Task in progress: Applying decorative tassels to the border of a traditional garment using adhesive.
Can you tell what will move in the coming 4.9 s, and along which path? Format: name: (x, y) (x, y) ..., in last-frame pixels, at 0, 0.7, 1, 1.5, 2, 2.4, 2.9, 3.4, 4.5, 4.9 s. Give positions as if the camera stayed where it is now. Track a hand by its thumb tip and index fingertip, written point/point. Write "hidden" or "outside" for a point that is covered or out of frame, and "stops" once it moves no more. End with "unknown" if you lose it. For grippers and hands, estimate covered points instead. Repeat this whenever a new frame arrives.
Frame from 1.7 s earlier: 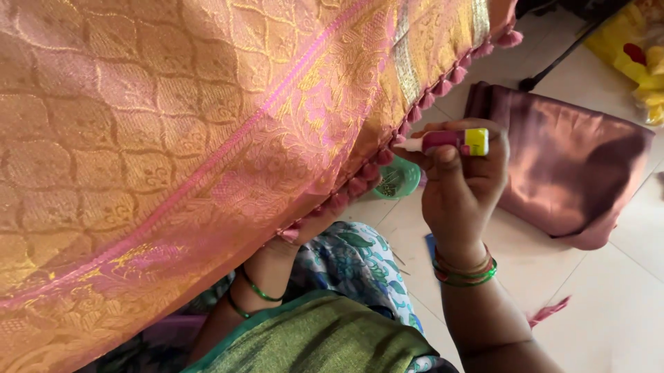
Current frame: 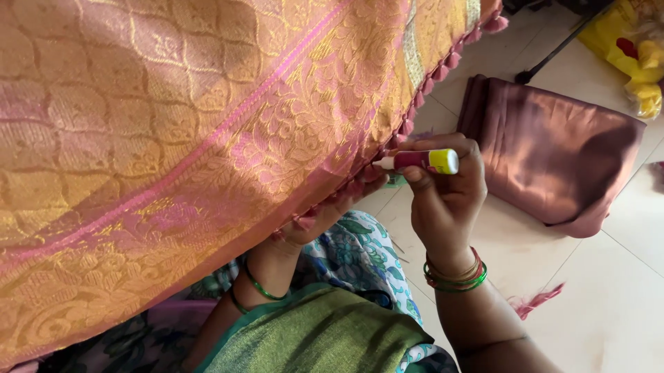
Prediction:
magenta and yellow glue bottle: (419, 161) (415, 169) (404, 176) (405, 184) (390, 188) (386, 191) (387, 188) (385, 182) (364, 191) (376, 192)
left hand: (334, 160)/(364, 175) (319, 162)/(366, 149) (316, 196)/(364, 163) (325, 182)/(376, 140) (325, 156)/(369, 148) (318, 172)/(334, 175) (307, 170)/(333, 161) (333, 143)/(369, 134) (315, 154)/(342, 147) (308, 150)/(344, 141)
right hand: (410, 164)/(426, 148) (403, 172)/(421, 157) (391, 180)/(406, 163) (394, 189)/(410, 174) (379, 190)/(393, 172) (377, 197)/(391, 177) (374, 192)/(389, 174) (376, 184)/(392, 169) (351, 195)/(367, 177) (366, 199)/(383, 182)

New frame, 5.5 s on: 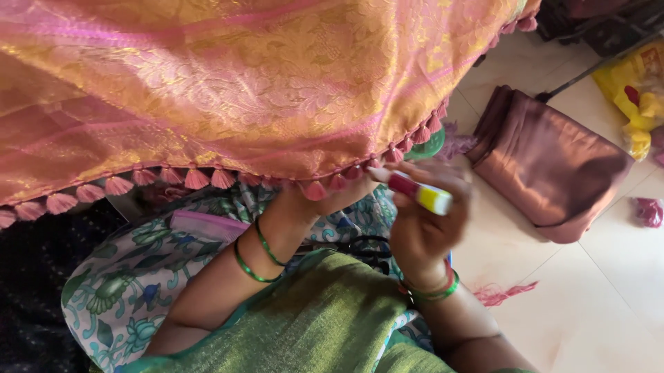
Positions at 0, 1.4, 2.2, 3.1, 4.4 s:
magenta and yellow glue bottle: (410, 189) (375, 188) (364, 188) (368, 191) (334, 184)
orange-pink saree with tassels: (254, 88) (250, 97) (245, 98) (247, 97) (235, 89)
left hand: (347, 132)/(373, 138) (340, 141)/(353, 141) (323, 163)/(361, 144) (315, 151)/(341, 139) (269, 140)/(334, 141)
right hand: (393, 186)/(418, 175) (361, 189)/(387, 177) (350, 189)/(373, 179) (355, 198)/(385, 174) (316, 191)/(347, 168)

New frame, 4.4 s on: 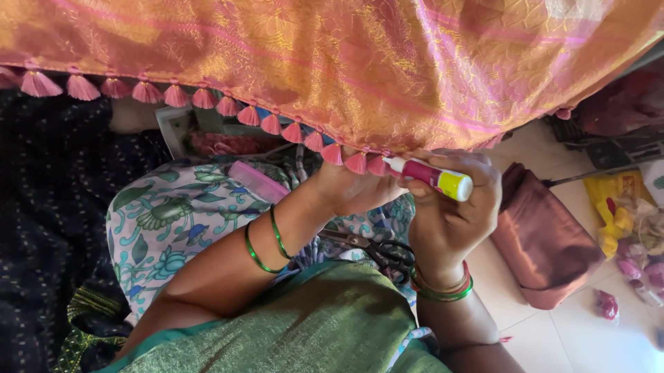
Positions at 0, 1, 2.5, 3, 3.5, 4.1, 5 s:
magenta and yellow glue bottle: (428, 175) (441, 184) (392, 170) (387, 165) (392, 168) (387, 166) (370, 165)
orange-pink saree with tassels: (358, 62) (355, 61) (345, 60) (346, 54) (344, 58) (343, 55) (334, 53)
left hand: (364, 119)/(424, 141) (351, 119)/(385, 127) (273, 96)/(348, 91) (284, 96)/(356, 92) (278, 103)/(343, 114) (270, 103)/(331, 111) (229, 99)/(301, 66)
right hand: (412, 176)/(444, 166) (419, 181)/(460, 167) (374, 177)/(406, 153) (365, 174)/(398, 150) (375, 179)/(406, 144) (368, 180)/(400, 147) (353, 184)/(380, 140)

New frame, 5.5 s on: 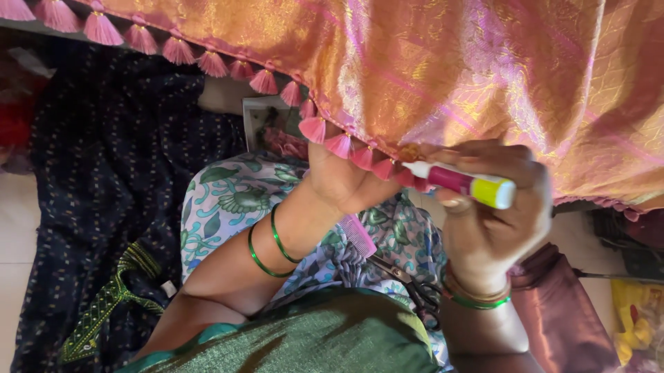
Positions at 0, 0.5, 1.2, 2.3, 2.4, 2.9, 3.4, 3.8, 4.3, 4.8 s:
magenta and yellow glue bottle: (458, 181) (455, 171) (446, 162) (448, 165) (438, 154) (469, 150) (463, 121) (477, 128) (447, 117) (429, 102)
orange-pink saree with tassels: (451, 73) (453, 65) (454, 55) (452, 44) (453, 41) (461, 33) (479, 23) (485, 19) (482, 13) (482, 4)
left hand: (326, 86)/(408, 74) (325, 81)/(394, 79) (313, 80)/(384, 72) (319, 98)/(351, 120) (320, 97)/(360, 111) (303, 84)/(345, 83) (222, 81)/(338, 7) (222, 73)/(334, 15) (241, 91)/(336, 64) (300, 106)/(347, 64)
right hand: (437, 190)/(472, 167) (438, 178)/(466, 153) (431, 177)/(459, 149) (425, 179)/(464, 140) (419, 171)/(456, 129) (452, 161)/(484, 126) (448, 134)/(477, 105) (460, 140)/(485, 110) (421, 123)/(457, 99) (407, 117)/(446, 85)

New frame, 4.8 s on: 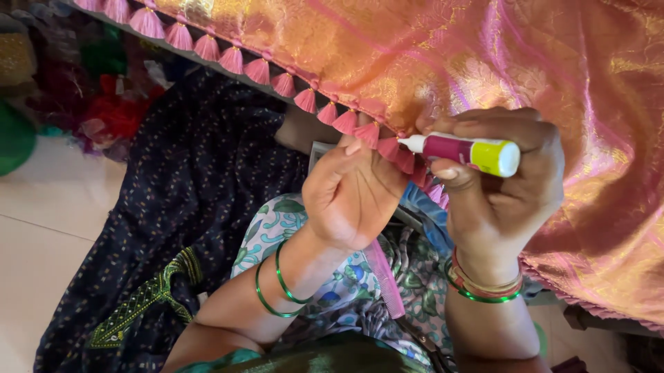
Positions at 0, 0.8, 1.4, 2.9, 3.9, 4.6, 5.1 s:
magenta and yellow glue bottle: (459, 150) (482, 140) (486, 131) (480, 85) (422, 57) (402, 43) (526, 95)
orange-pink saree with tassels: (508, 85) (516, 77) (522, 69) (593, 98) (566, 98) (547, 97) (505, 40)
left hand: (355, 145)/(396, 118) (379, 144)/(363, 165) (365, 129)/(368, 126) (350, 100)/(355, 85) (336, 86)/(348, 61) (329, 80)/(334, 64) (334, 86)/(332, 85)
right hand: (439, 158)/(474, 140) (469, 148)/(500, 128) (466, 140)/(503, 120) (460, 92)/(497, 67) (399, 66)/(437, 32) (382, 50)/(417, 21) (500, 96)/(531, 81)

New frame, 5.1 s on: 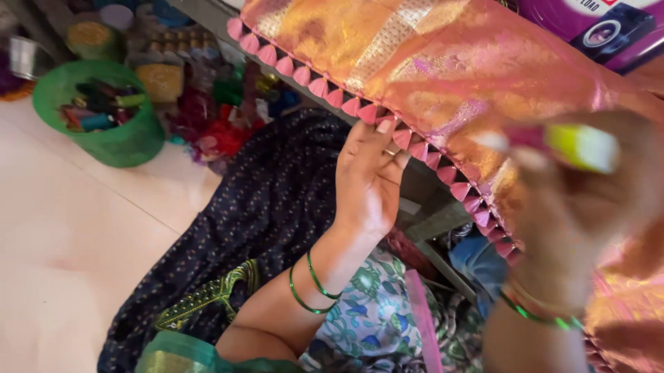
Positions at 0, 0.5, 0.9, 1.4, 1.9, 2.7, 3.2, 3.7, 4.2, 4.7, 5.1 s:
magenta and yellow glue bottle: (545, 142) (580, 107) (435, 62) (440, 52) (416, 44) (403, 30) (399, 13) (389, 16) (352, 11) outside (325, 4)
orange-pink saree with tassels: (529, 98) (509, 79) (543, 106) (548, 103) (536, 95) (538, 98) (536, 95) (528, 94) (510, 92) (497, 84) (492, 80)
left hand: (383, 128)/(382, 127) (361, 89)/(354, 84) (384, 95)/(374, 59) (368, 86)/(362, 74) (368, 77)/(363, 52) (356, 62)/(357, 36) (335, 48)/(335, 30) (308, 47)/(315, 44) (309, 40)/(307, 19) (284, 31)/(286, 4) (268, 26)/outside
right hand: (522, 141)/(548, 130) (571, 108)/(579, 100) (423, 60)/(446, 50) (418, 56)/(447, 47) (399, 49)/(424, 42) (387, 37)/(413, 26) (387, 16)/(410, 6) (368, 22)/(394, 4) (337, 19)/(359, 11) (328, 1)/outside (309, 9)/(328, 2)

